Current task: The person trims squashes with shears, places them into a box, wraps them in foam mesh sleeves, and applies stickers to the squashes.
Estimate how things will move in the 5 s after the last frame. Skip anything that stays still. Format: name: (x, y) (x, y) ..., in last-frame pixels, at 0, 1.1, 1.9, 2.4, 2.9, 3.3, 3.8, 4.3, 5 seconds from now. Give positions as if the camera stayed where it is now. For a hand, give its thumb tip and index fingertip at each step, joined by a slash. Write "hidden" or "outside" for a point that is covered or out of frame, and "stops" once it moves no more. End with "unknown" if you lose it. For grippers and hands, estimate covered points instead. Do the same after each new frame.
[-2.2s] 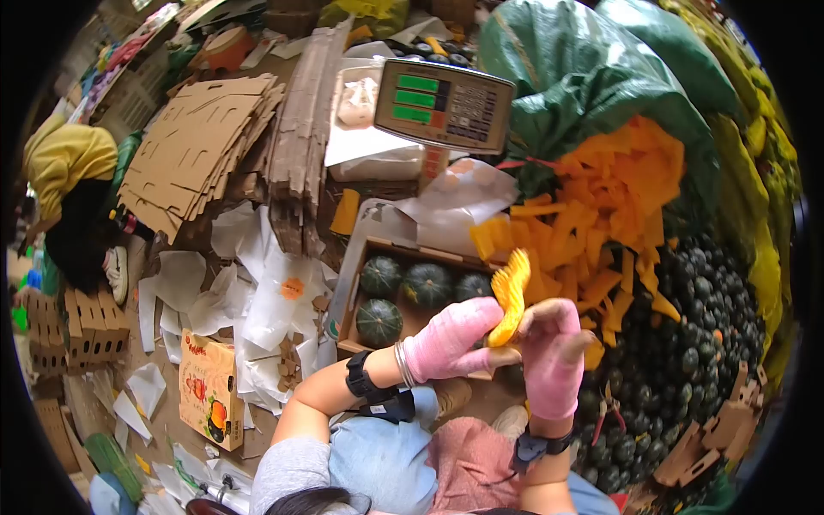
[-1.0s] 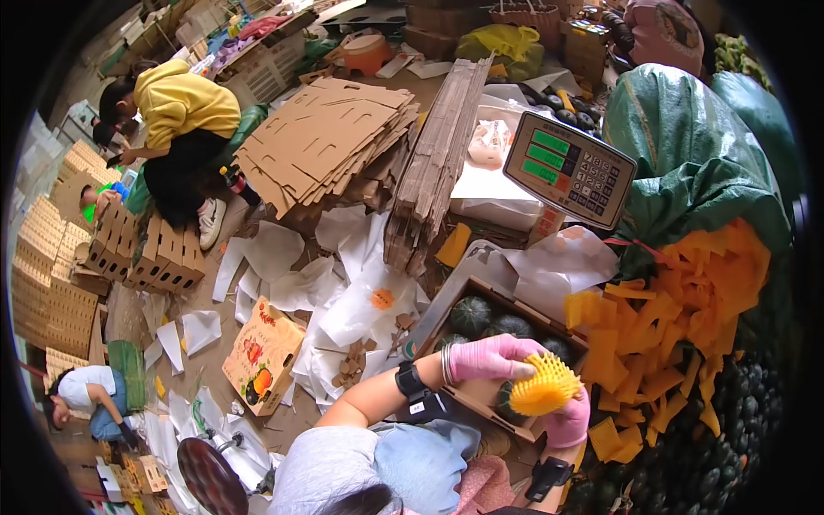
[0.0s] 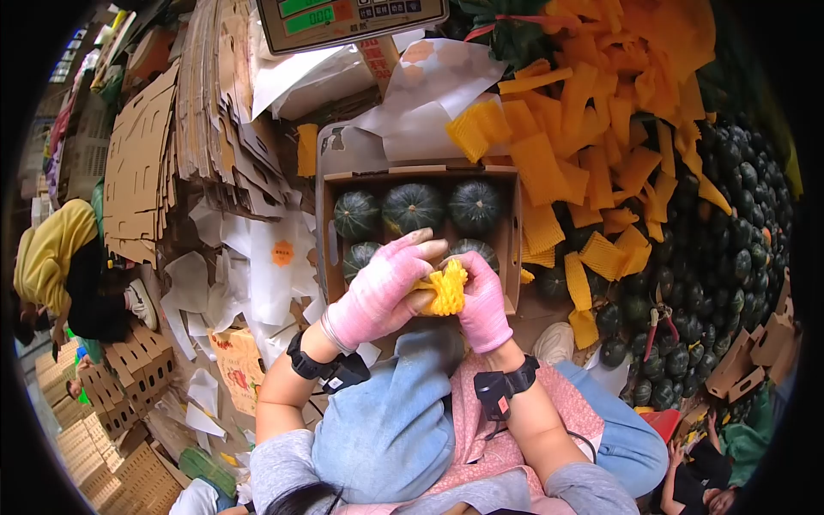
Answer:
dark green squash: (412, 210) (412, 210) (412, 210) (463, 271) (471, 272) (465, 271) (430, 244) (428, 231) (428, 231)
yellow foam mesh sleeve: (445, 287) (416, 312) (467, 276) (463, 270) (469, 272) (464, 273) (430, 246) (428, 226) (428, 226)
yellow foam mesh sleeve: hidden hidden hidden hidden hidden hidden hidden (504, 250) (462, 252)
left hand: (429, 296)/(435, 273) (385, 263)/(409, 258) (448, 256)/(450, 241) (435, 226)/(442, 230) (451, 267)/(463, 244) (449, 301)/(455, 224) (431, 216)/(426, 193) (478, 317)/(479, 282) (447, 277)/(453, 257)
right hand: (430, 285)/(444, 270) (464, 301)/(440, 294) (499, 271)/(501, 264) (502, 237)/(511, 238) (463, 284)/(499, 251) (462, 283)/(501, 248) (557, 189)/(568, 185) (494, 275)/(506, 288) (492, 266)/(495, 250)

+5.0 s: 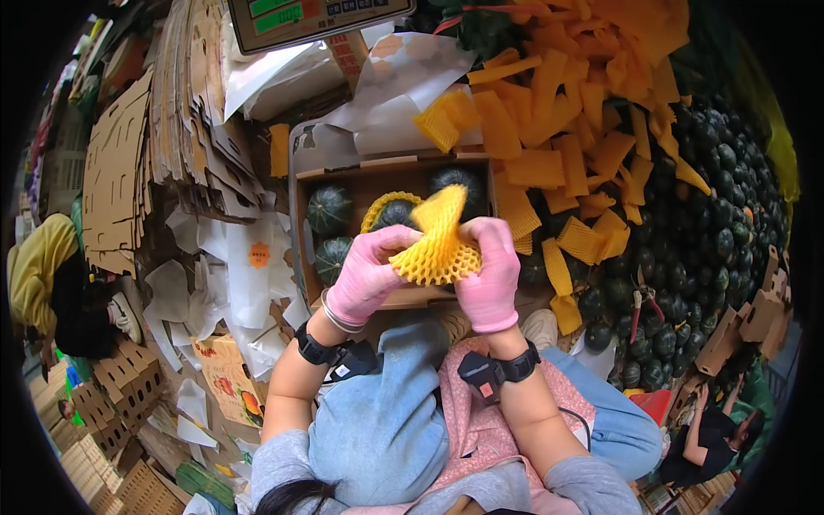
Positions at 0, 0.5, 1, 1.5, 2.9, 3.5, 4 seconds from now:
dark green squash: (458, 185) (458, 185) (458, 185) (458, 185) (458, 185) (397, 236) (391, 235)
yellow foam mesh sleeve: (436, 241) (452, 292) (452, 268) (429, 283) (393, 248) (397, 234) (394, 233)
left hand: (422, 267)/(428, 246) (431, 281)/(446, 267) (404, 266)/(408, 264) (410, 288)/(399, 275) (384, 218)/(383, 212) (362, 199)/(358, 192) (364, 237)/(373, 212)
right hand: (468, 253)/(469, 238) (474, 288)/(458, 281) (511, 255)/(470, 238) (472, 285)/(447, 244) (428, 235)/(432, 220) (422, 198)/(433, 189) (392, 249)/(409, 204)

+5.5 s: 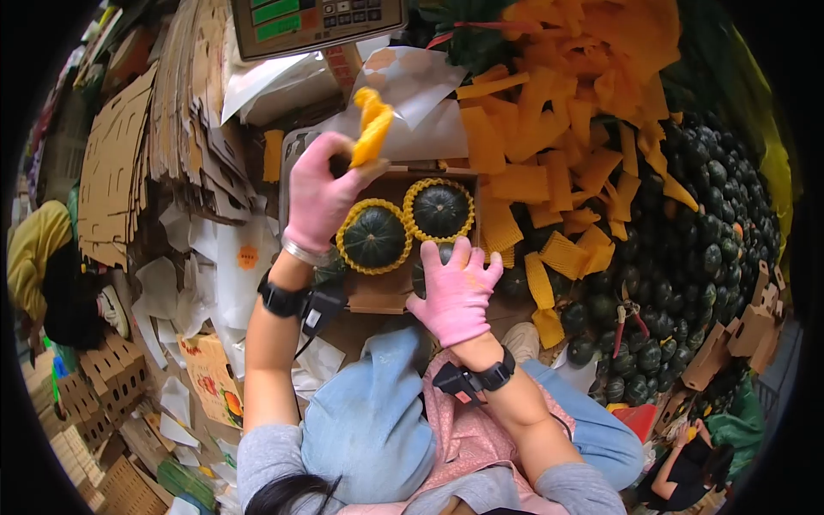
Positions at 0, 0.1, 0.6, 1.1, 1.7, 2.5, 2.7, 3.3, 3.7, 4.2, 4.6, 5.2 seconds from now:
dark green squash: (435, 268) (437, 233) (447, 188) (447, 188) (447, 188) (447, 188) (447, 188) (447, 188) (380, 239) (379, 231) (387, 248) (438, 272)
yellow foam mesh sleeve: (371, 127) (364, 151) (433, 223) (423, 220) (432, 276) (426, 282) (451, 222) (373, 227) (370, 228) (373, 225) (384, 246) (438, 273)
left hand: (381, 165)/(364, 156) (377, 182)/(359, 179) (397, 218)/(406, 218) (384, 230)/(393, 219) (421, 290)/(421, 262) (380, 226)/(411, 239) (417, 215)/(426, 220) (349, 205)/(351, 202) (377, 246)/(368, 211) (396, 269)/(369, 193) (386, 305)/(375, 207) (416, 308)/(438, 244)
right hand: (417, 290)/(431, 241) (415, 256)/(440, 200) (394, 243)/(419, 220) (430, 241)/(437, 218) (417, 273)/(424, 221) (474, 294)/(451, 290) (504, 191)/(497, 194) (411, 202)/(414, 203) (409, 193)/(427, 185) (409, 243)/(405, 203) (429, 274)/(434, 225) (465, 310)/(481, 273)

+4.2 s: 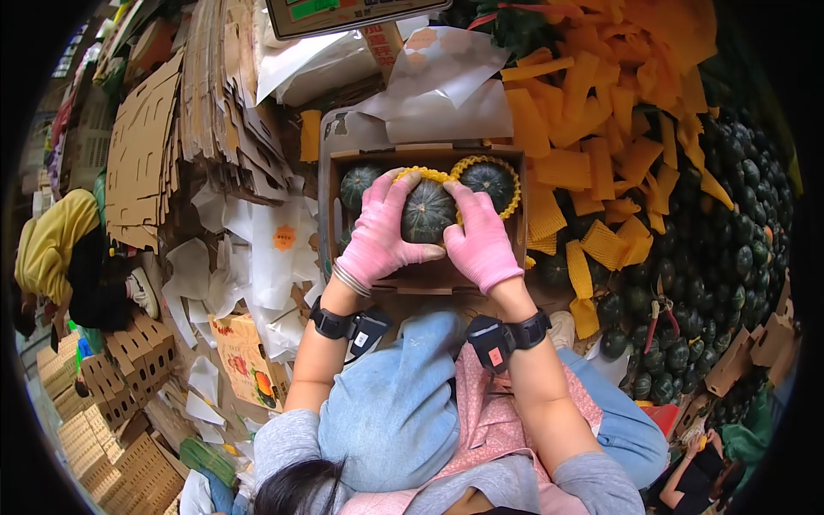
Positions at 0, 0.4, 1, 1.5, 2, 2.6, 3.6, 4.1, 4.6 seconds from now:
dark green squash: (426, 212) (437, 231) (486, 259) (495, 249) (484, 248) stops
dark green squash: (360, 188) (360, 188) (360, 188) (360, 188) (354, 192) (519, 210) stops
yellow foam mesh sleeve: (425, 206) (438, 230) (488, 259) (497, 250) (483, 248) stops
yellow foam mesh sleeve: hidden hidden hidden hidden (541, 214) (558, 212) (503, 260) (479, 312) (505, 220)
left hand: (442, 252)/(415, 173) (430, 288)/(423, 188) (460, 292)/(485, 228) (463, 273)/(487, 230) (382, 206)/(385, 169) (498, 246)/(517, 229) (471, 258)/(487, 247) (461, 316)/(470, 307) (483, 203)/(478, 197)
right hand: (455, 226)/(451, 185) (476, 258)/(480, 208) (508, 296)/(525, 259) (513, 273)/(518, 265) (555, 221)/(561, 233) (551, 247)/(563, 251) (530, 280)/(531, 251) (505, 298)/(498, 279) (542, 208)/(547, 202)

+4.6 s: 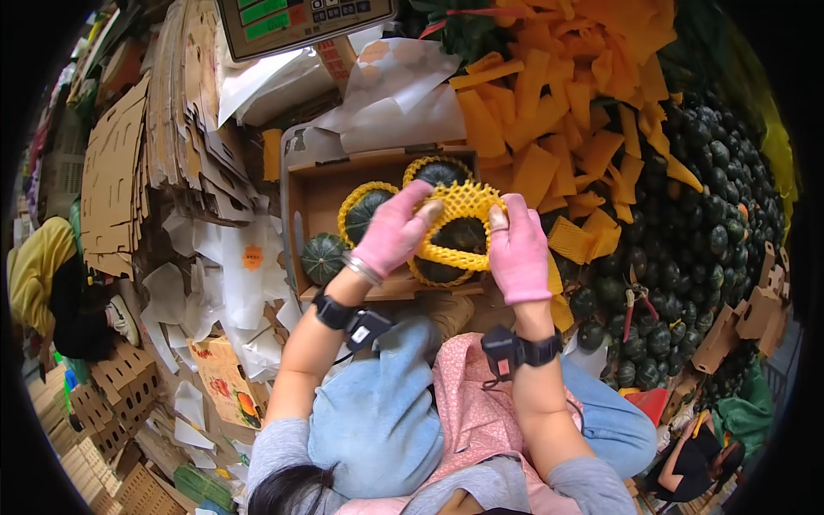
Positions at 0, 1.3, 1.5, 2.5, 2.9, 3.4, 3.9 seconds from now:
dark green squash: (460, 234) (323, 212) (307, 203) (333, 195) (325, 193) stops
dark green squash: (324, 257) (324, 257) (324, 257) (324, 257) (336, 253) (394, 208) (394, 208)
yellow foam mesh sleeve: (460, 225) (318, 212) (304, 203) (333, 195) (323, 193) stops
yellow foam mesh sleeve: hidden hidden hidden (543, 170) (551, 161) (517, 218) (443, 236)
left hand: (438, 210)/(433, 204) (322, 249)/(308, 184) (294, 221)/(299, 176) (301, 203)/(327, 167) (347, 282)/(338, 230) (486, 291)/(468, 254) (440, 258)/(425, 248)
right hand: (497, 210)/(502, 203) (372, 219)/(375, 190) (343, 227)/(348, 203) (525, 205)/(531, 185) (543, 187)/(550, 161) (534, 221)/(543, 200) (444, 270)/(472, 215)

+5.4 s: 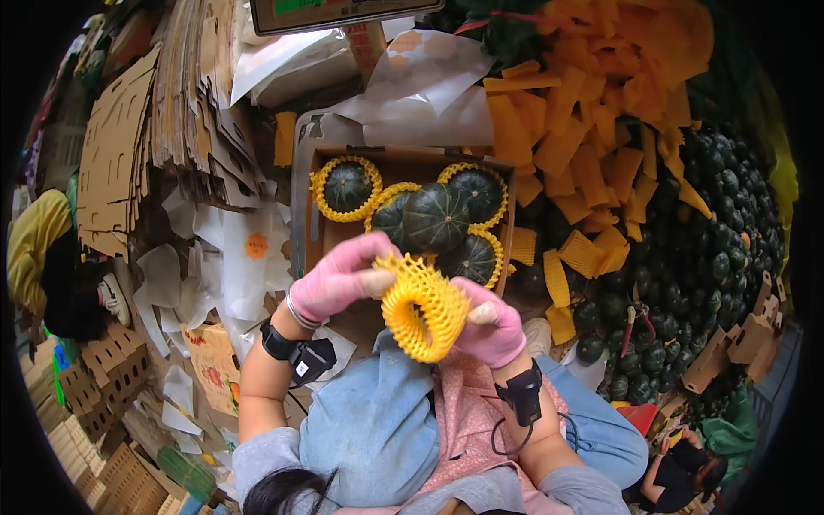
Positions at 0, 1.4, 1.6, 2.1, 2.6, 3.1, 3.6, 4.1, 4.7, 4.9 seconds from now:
dark green squash: (435, 218) (397, 233) (399, 231) (389, 246) (339, 250) (325, 237) stops
yellow foam mesh sleeve: (424, 306) (398, 226) (400, 227) (390, 247) (340, 253) (325, 238) stops
yellow foam mesh sleeve: hidden hidden hidden hidden hidden hidden hidden hidden (469, 248) (428, 224)
open cardboard box: (409, 221) (409, 221) (409, 221) (409, 221) (409, 221) (400, 227) (410, 227) (396, 208) (387, 206) (387, 206)
left hand: (394, 289)/(401, 278) (400, 257)/(390, 203) (404, 264)/(388, 193) (379, 300)/(369, 193) (324, 274)/(336, 214) (304, 231)/(301, 205) (307, 202)/(294, 190) (304, 185)/(293, 169) (465, 286)/(466, 281) (447, 282)/(436, 276)
right hand: (468, 315)/(437, 297) (430, 247)/(424, 212) (432, 254)/(431, 204) (430, 272)/(437, 214) (369, 273)/(382, 251) (347, 228)/(347, 207) (327, 209)/(323, 192) (518, 148)/(537, 151) (467, 297)/(478, 266) (449, 250)/(474, 236)

